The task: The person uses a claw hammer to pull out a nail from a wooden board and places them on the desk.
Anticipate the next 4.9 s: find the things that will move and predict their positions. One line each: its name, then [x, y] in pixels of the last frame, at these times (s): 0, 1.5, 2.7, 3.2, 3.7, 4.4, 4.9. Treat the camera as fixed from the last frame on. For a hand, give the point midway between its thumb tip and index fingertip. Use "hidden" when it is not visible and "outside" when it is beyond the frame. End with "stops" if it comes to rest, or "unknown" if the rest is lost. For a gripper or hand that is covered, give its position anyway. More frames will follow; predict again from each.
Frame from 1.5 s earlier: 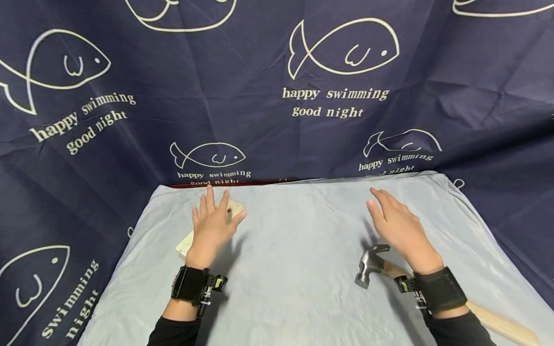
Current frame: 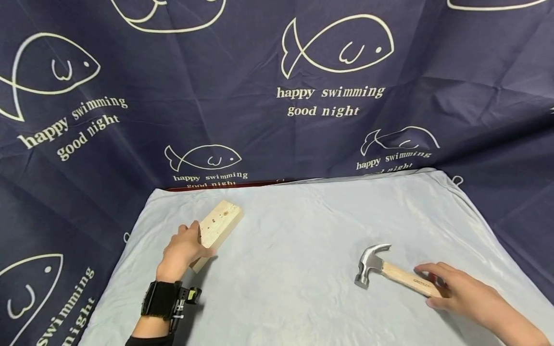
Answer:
claw hammer with wooden handle: [433, 291] [450, 292] [444, 285] [430, 273] [427, 270] [420, 264] [416, 258]
pale wooden board: [211, 234] [237, 233] [288, 248] [293, 245] [298, 241] [287, 240] [287, 240]
small metal nail: [215, 220] [239, 219] [292, 234] [296, 231] stops
left hand: [202, 244] [226, 241] [278, 255] [283, 252] [295, 235] [332, 249] [329, 254]
right hand: [418, 289] [429, 286] [420, 272] [410, 264] [401, 258] [392, 256] [384, 249]

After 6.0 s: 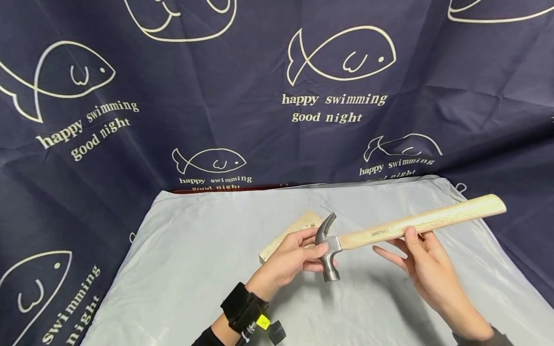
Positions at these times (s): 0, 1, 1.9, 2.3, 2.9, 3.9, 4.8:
claw hammer with wooden handle: [405, 227] [373, 190] [319, 195] [296, 194] [285, 194] [279, 189] [287, 185]
left hand: [328, 242] [281, 224] [274, 245] stops
right hand: [402, 229] [365, 195] [313, 184] [285, 189] [273, 189] [269, 186] [279, 186]

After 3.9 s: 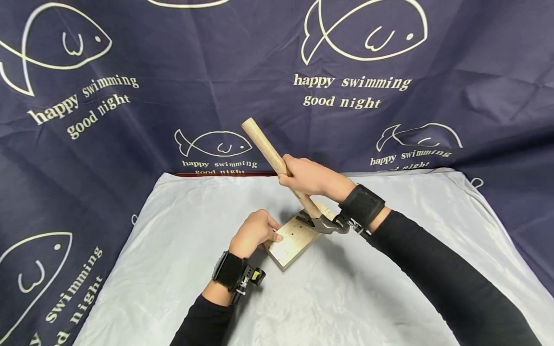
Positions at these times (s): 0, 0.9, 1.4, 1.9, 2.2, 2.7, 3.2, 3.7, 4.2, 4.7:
claw hammer with wooden handle: [288, 179] [298, 176] [309, 176] [317, 177] [325, 179] [338, 183] [373, 187] [387, 183] [386, 181] [380, 184]
small metal nail: [300, 224] [300, 224] [305, 223] [305, 223] [306, 223] [308, 224] [320, 225] [333, 224] [324, 223] [317, 224]
left hand: [279, 236] [278, 238] [278, 240] [278, 238] [279, 239] [280, 238] [280, 239] [281, 237] [324, 237] [319, 229]
right hand: [278, 176] [289, 177] [300, 180] [310, 181] [317, 182] [329, 186] [364, 188] [377, 185] [375, 184] [370, 187]

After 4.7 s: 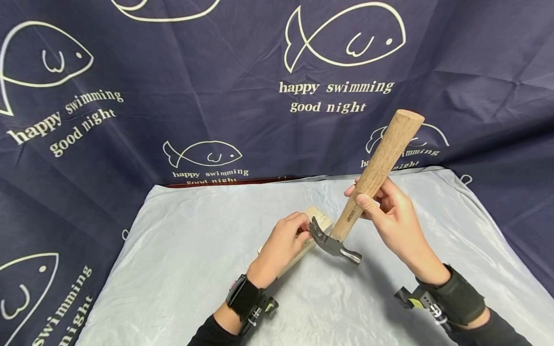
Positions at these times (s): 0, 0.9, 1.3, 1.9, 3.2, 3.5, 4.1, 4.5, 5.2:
claw hammer with wooden handle: [366, 188] [367, 191] [362, 199] [377, 201] [380, 204] [377, 202] [372, 200] [358, 200] [344, 200]
small metal nail: [309, 229] [308, 225] [307, 223] [253, 217] hidden hidden hidden [254, 248] [254, 248]
left hand: [310, 235] [302, 237] [301, 227] [254, 220] [249, 243] [251, 243] [274, 206] [336, 219] [337, 216]
right hand: [357, 191] [359, 188] [355, 196] [367, 201] [369, 203] [367, 204] [362, 201] [347, 204] [335, 204]

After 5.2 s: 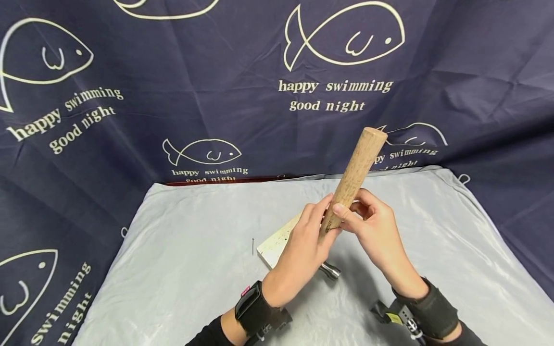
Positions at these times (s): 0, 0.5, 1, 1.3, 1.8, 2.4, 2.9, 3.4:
claw hammer with wooden handle: [343, 198] [335, 197] [311, 198] [289, 198] [255, 205] [237, 229] [236, 239] [237, 245]
left hand: [335, 214] [325, 212] [305, 206] [285, 200] [252, 203] [238, 231] [236, 242] [237, 252]
right hand: [334, 202] [328, 200] [336, 190] [341, 193] [350, 196] [351, 205] stops

